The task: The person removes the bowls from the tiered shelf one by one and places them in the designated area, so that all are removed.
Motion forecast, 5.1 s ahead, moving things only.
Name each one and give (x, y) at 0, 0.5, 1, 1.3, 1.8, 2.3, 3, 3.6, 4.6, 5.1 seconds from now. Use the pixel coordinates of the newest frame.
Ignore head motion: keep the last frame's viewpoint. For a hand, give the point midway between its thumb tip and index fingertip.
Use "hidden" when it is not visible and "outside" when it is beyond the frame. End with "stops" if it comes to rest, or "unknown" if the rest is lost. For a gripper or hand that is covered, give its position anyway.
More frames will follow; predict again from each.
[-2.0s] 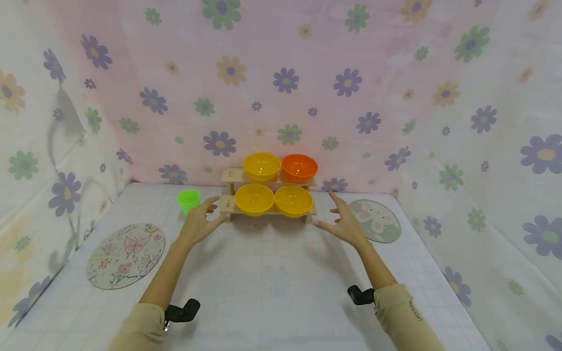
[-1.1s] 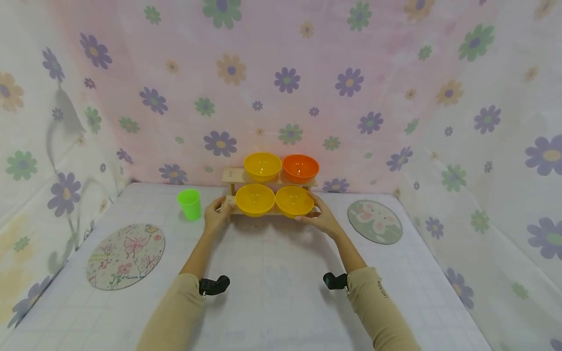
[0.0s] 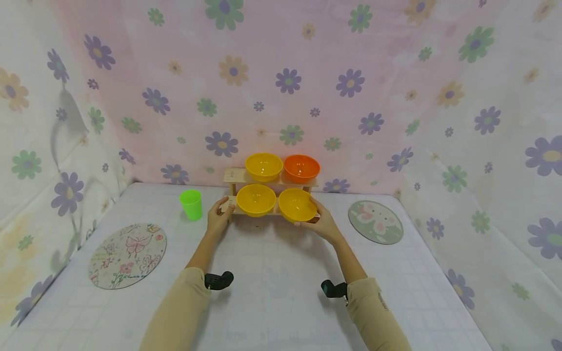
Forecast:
yellow bowl: (298, 206) (296, 217) (283, 230) (271, 237) (257, 241) (253, 243) stops
right hand: (307, 208) (309, 221) (295, 235) (282, 240) (268, 243) (263, 245) (271, 232) (274, 200) stops

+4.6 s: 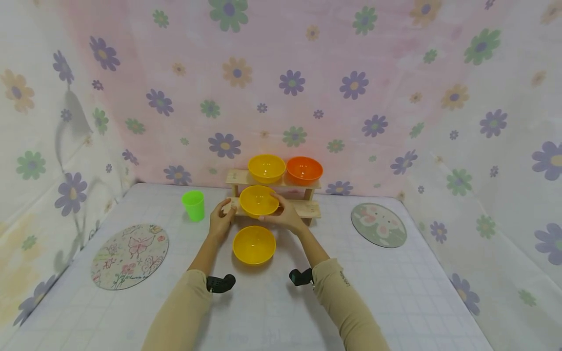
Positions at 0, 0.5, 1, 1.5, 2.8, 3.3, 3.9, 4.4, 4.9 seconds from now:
yellow bowl: (259, 201) (264, 203) (272, 206) (281, 207) (290, 217) (292, 222) (292, 226) (292, 231) (293, 235)
right hand: (272, 204) (275, 205) (284, 208) (293, 209) (303, 221) (305, 225) (304, 229) (304, 233) (304, 237)

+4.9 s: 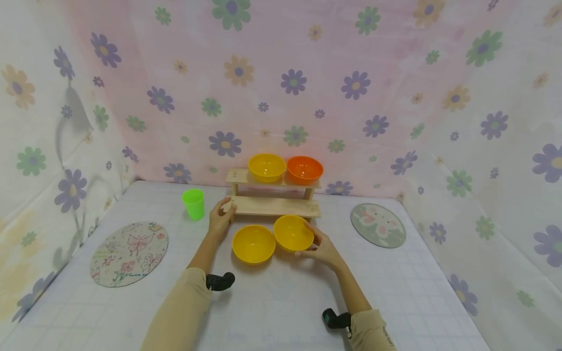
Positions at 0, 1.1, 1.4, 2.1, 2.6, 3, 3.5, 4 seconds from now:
right hand: (304, 236) (307, 242) (307, 242) (315, 212) (322, 188) (321, 178) (315, 176) (314, 175)

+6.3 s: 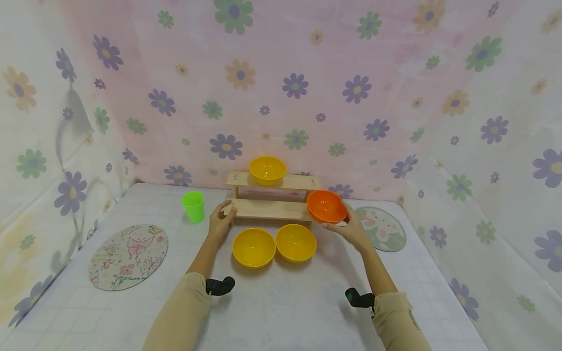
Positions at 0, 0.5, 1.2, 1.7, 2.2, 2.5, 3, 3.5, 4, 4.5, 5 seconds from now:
orange bowl: (327, 208) (331, 215) (338, 227) (338, 233) (336, 238) stops
right hand: (337, 210) (341, 219) (350, 231) (349, 237) (346, 242) (347, 246) (347, 248) (349, 245) (349, 224) (325, 198) (298, 184)

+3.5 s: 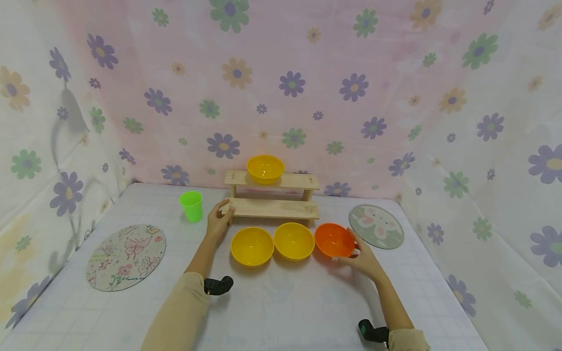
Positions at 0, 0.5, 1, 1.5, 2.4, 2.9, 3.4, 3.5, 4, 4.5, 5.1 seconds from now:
yellow bowl: (265, 170) (265, 170) (265, 170) (265, 170) (265, 169) (268, 170) (268, 170) (268, 171) (270, 173) (280, 176) (301, 188)
right hand: (347, 243) (347, 222) (322, 197) (295, 183) (281, 175) (279, 175) (278, 175) (278, 175) (281, 177) (291, 180) (313, 192)

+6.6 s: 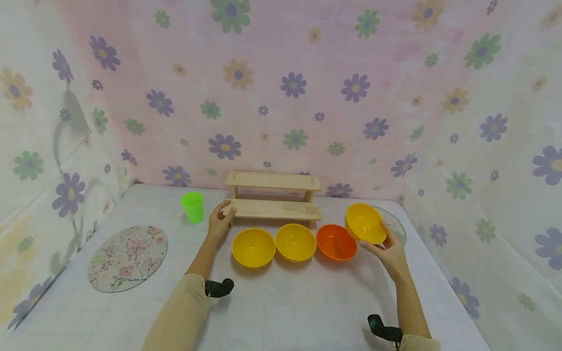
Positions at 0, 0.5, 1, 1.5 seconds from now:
yellow bowl: (365, 224) (381, 237) (381, 250) (378, 256)
right hand: (379, 230) (394, 244) (395, 255) (393, 262)

